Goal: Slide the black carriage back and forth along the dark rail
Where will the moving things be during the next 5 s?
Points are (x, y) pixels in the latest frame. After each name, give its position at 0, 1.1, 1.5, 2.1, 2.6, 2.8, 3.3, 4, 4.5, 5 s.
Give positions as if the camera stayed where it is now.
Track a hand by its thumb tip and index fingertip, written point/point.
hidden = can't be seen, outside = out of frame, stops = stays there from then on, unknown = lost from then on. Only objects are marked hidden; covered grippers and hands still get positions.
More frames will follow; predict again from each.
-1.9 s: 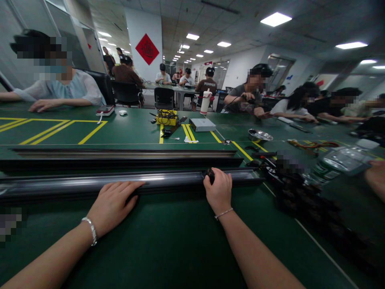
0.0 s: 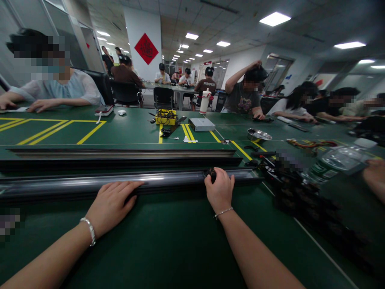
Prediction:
left hand: (136, 197)/(143, 183) (136, 196)/(142, 183) (136, 196)/(142, 182) (190, 194)/(192, 182) (196, 188)/(197, 184) stops

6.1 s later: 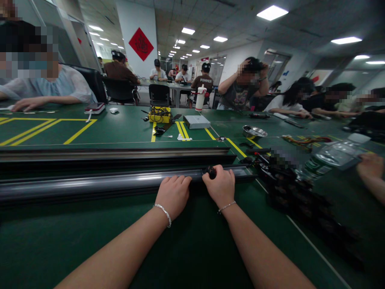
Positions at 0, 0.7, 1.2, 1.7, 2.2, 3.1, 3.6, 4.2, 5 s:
right hand: (208, 174)/(211, 173) (208, 174)/(211, 173) (210, 173)/(213, 173) (211, 174)/(215, 173) (211, 173)/(215, 173) (213, 173)/(216, 172) (211, 172)/(216, 165) stops

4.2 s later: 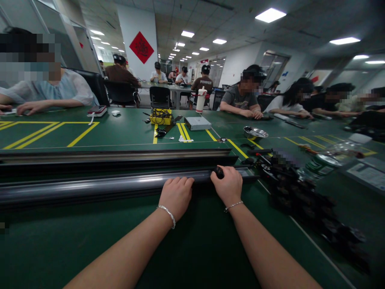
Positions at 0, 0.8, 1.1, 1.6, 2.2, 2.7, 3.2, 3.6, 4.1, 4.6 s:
right hand: (215, 172)/(218, 167) (216, 173)/(218, 167) (216, 173)/(218, 168) (220, 174)/(220, 171) (221, 174)/(221, 168) (220, 174)/(222, 171) stops

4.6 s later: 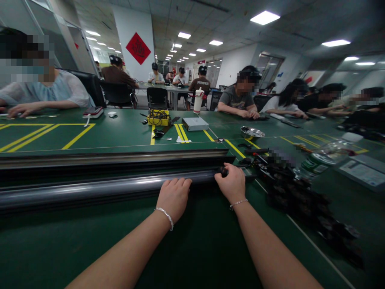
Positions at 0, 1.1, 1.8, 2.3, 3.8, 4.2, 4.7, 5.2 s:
small black carriage: (223, 172) (224, 171) (225, 171) (225, 170) (228, 170) stops
right hand: (221, 174)/(222, 171) (221, 173)/(223, 167) (222, 172)/(226, 171) (222, 172)/(226, 170) (225, 172)/(228, 167) stops

